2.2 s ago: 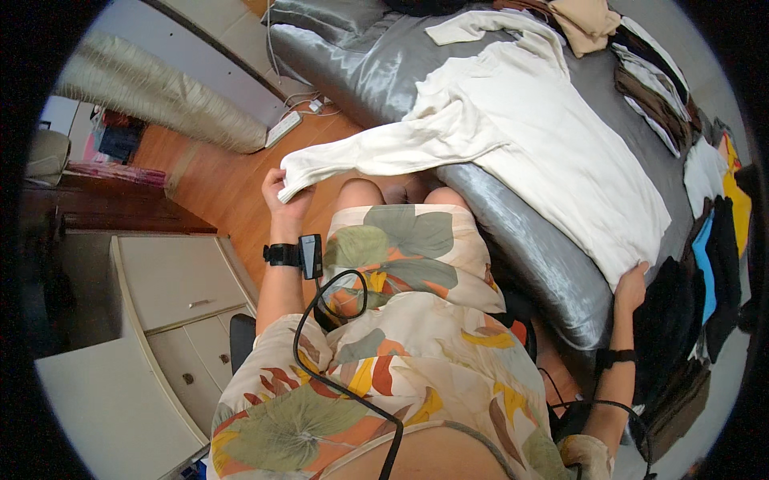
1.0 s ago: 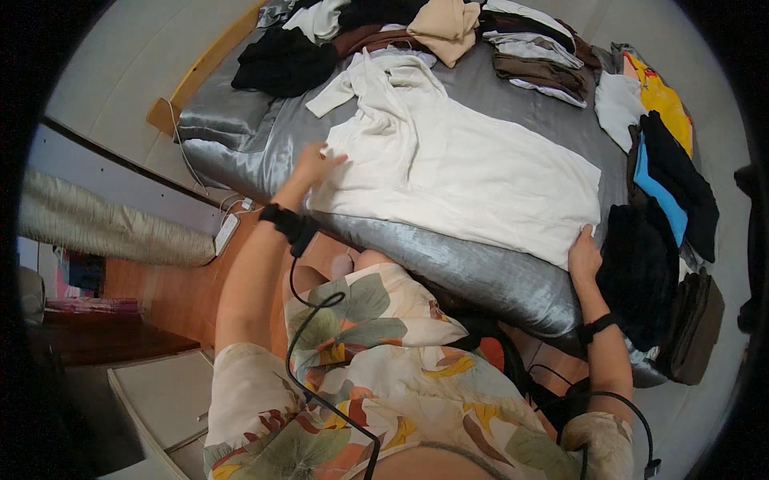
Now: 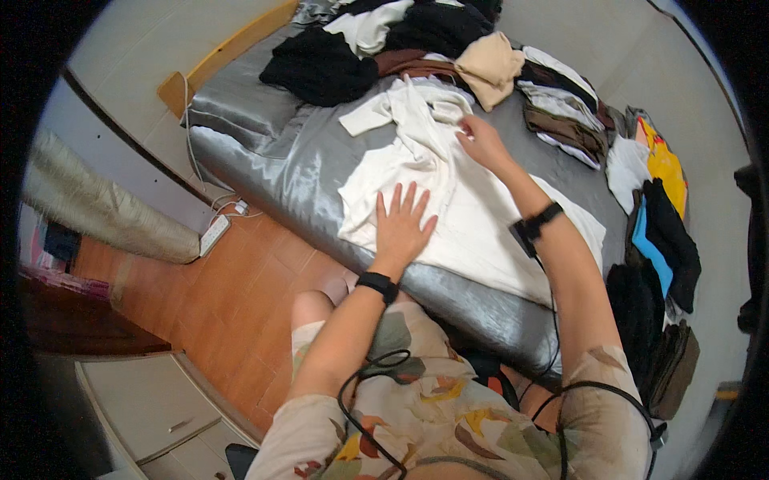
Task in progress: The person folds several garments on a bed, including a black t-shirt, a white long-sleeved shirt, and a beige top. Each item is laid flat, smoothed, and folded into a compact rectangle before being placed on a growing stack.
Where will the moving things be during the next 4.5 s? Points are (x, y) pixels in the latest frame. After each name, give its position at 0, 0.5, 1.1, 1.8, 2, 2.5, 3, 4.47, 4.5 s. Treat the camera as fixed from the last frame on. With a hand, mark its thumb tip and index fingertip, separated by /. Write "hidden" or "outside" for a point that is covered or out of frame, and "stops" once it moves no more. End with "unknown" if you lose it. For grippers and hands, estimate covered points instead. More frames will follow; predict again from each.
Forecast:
white long-sleeved shirt: (466, 214) (458, 205) (485, 217) (501, 223) (500, 222) (499, 219) (492, 220) (478, 230) (477, 231)
left hand: (434, 218)/(427, 190) (434, 218)/(425, 190) (401, 221)/(416, 196) (394, 228)/(400, 219) (399, 228)/(404, 223) (480, 245)/(493, 228) (358, 208)/(362, 187) (394, 144)/(402, 142) (390, 142)/(398, 140)
right hand: (457, 134)/(461, 125) (421, 81)/(423, 83) (602, 275)/(605, 266) (587, 278)/(589, 270) (579, 295)/(585, 285) (492, 276)/(485, 253) (565, 297)/(569, 278) (541, 210)/(529, 186) (557, 210)/(546, 187)

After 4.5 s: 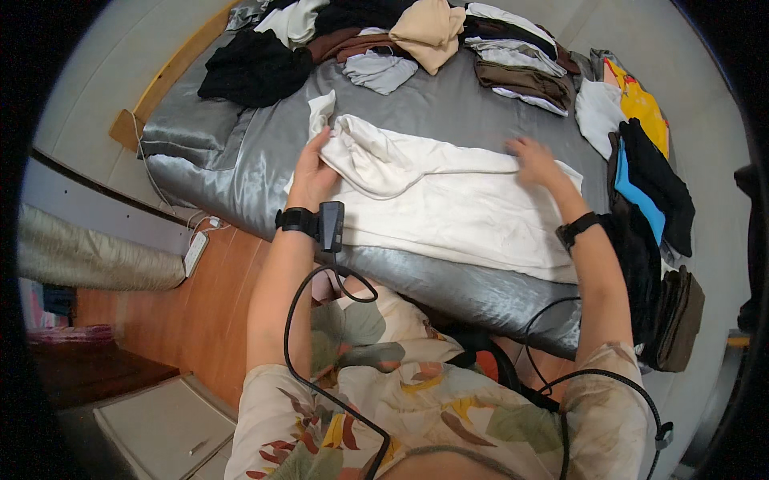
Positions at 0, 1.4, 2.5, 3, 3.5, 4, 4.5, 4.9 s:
white long-sleeved shirt: (439, 202) (455, 206) (447, 206) (446, 207) (447, 209) (444, 206) (437, 208) (447, 215)
left hand: (328, 128)/(338, 124) (362, 135)/(356, 141) (336, 129)/(347, 138) (406, 154)/(402, 134) (349, 152)/(353, 135) (328, 184)/(336, 176) (287, 241)/(300, 232) (311, 243)/(347, 246)
right hand: (525, 165)/(509, 143) (567, 216)/(565, 207) (534, 199)/(533, 181) (490, 179)/(485, 163) (563, 216)/(567, 202) (375, 281)/(351, 269) (335, 259)/(324, 260) (346, 317)/(366, 266)

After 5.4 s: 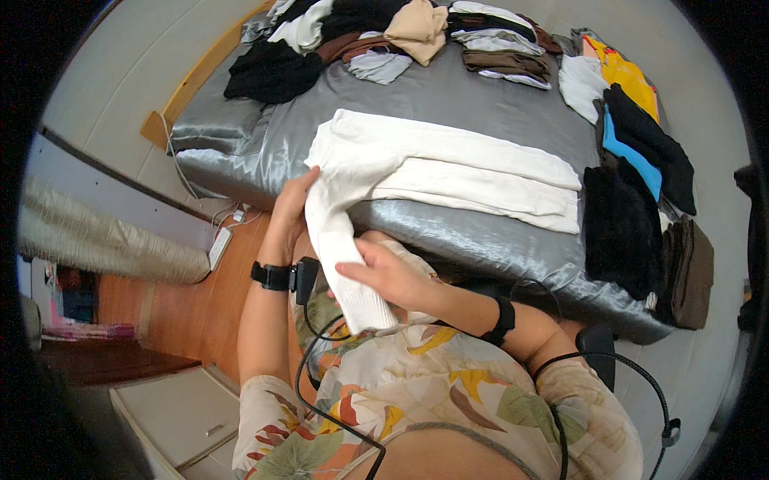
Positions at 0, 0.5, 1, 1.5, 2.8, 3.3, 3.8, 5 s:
left hand: (315, 166)/(331, 178) (383, 129)/(379, 127) (368, 137)/(367, 135) (375, 104)/(374, 103) (378, 114)/(376, 112) (375, 117)/(369, 119) (382, 167)/(369, 154) (372, 174)/(369, 170)
right hand: (335, 267)/(325, 255) (533, 164)/(520, 156) (512, 132)/(533, 124) (569, 147)/(569, 141) (558, 162)/(560, 166) (578, 160)/(581, 166) (498, 186)/(498, 185) (555, 197)/(564, 199)

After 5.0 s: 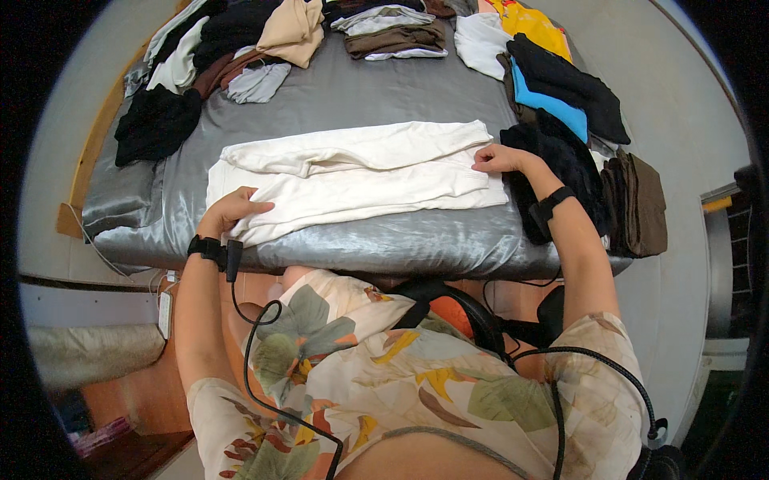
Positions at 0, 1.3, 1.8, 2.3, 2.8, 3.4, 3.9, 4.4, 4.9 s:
white long-sleeved shirt: (358, 175) (343, 182) (333, 183) (348, 176) (347, 179) (350, 183) (359, 182) (360, 180) (346, 182)
left hand: (273, 206)/(271, 201) (251, 233)/(251, 229) (248, 233)/(235, 222) (258, 152)/(253, 146) (254, 159)/(252, 157) (273, 149)/(269, 133) (344, 193)/(342, 167) (351, 195)/(339, 164) (358, 196)/(341, 165)
right hand: (475, 169)/(485, 168) (484, 164)/(487, 153) (312, 166)/(308, 140) (320, 182)/(294, 172) (313, 181)/(304, 175) (314, 169)/(306, 158) (454, 149)/(466, 134) (472, 132)/(485, 131) (480, 133)/(489, 120)

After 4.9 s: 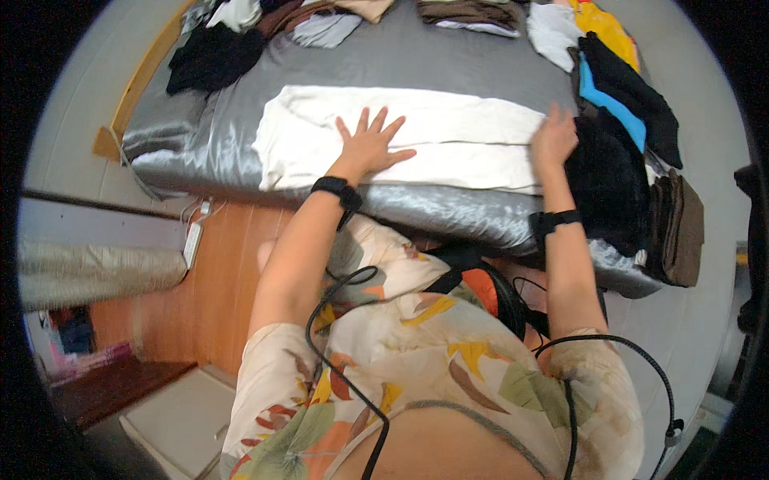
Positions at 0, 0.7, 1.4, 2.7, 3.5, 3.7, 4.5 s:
white long-sleeved shirt: (402, 137) (413, 139) (409, 135) (364, 131) (369, 135) (376, 135) (340, 157)
left hand: (413, 151)/(400, 119) (460, 141)/(448, 113) (488, 151)/(486, 132) (410, 142)/(399, 110) (291, 94)/(263, 95) (309, 100)/(298, 82) (241, 122)/(255, 112)
right hand: (541, 116)/(552, 107) (546, 138)/(560, 150) (539, 121)/(549, 106) (415, 89)/(413, 75) (295, 190)/(283, 163) (292, 181)/(289, 171) (294, 222)/(288, 196)

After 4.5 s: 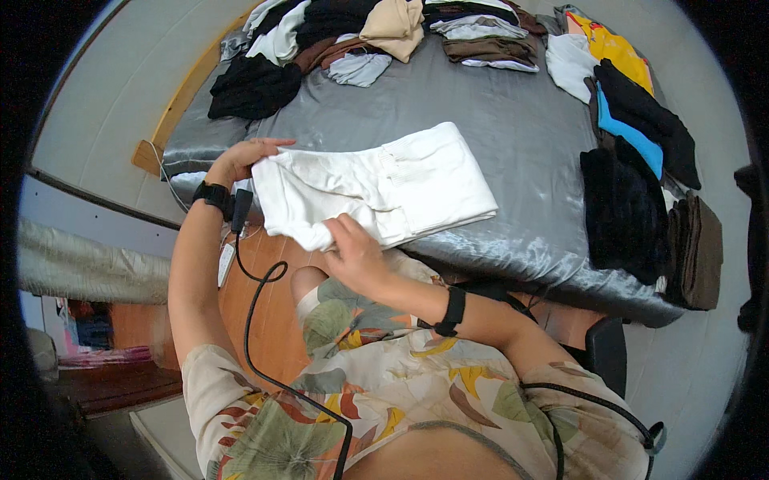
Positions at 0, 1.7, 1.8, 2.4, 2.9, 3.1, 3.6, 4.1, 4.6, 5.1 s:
white long-sleeved shirt: (375, 192) (435, 181) (434, 180) (431, 181) (436, 182) (416, 199) (423, 206) (492, 177) (487, 176) (563, 113)
left hand: (282, 154)/(295, 146) (428, 128)/(425, 118) (431, 131)/(427, 118) (461, 203)/(445, 165) (410, 155)/(390, 148) (385, 186)/(375, 184) (384, 206)/(385, 198) (456, 182)/(445, 173) (459, 191)/(445, 176) (346, 167)/(332, 154)
right hand: (330, 250)/(326, 225) (493, 196)/(508, 183) (491, 184)/(506, 168) (451, 137)/(454, 119) (472, 200)/(482, 203) (447, 203)/(457, 204) (452, 194)/(456, 167) (530, 168)/(519, 172) (515, 196)/(516, 177) (589, 133)/(593, 121)

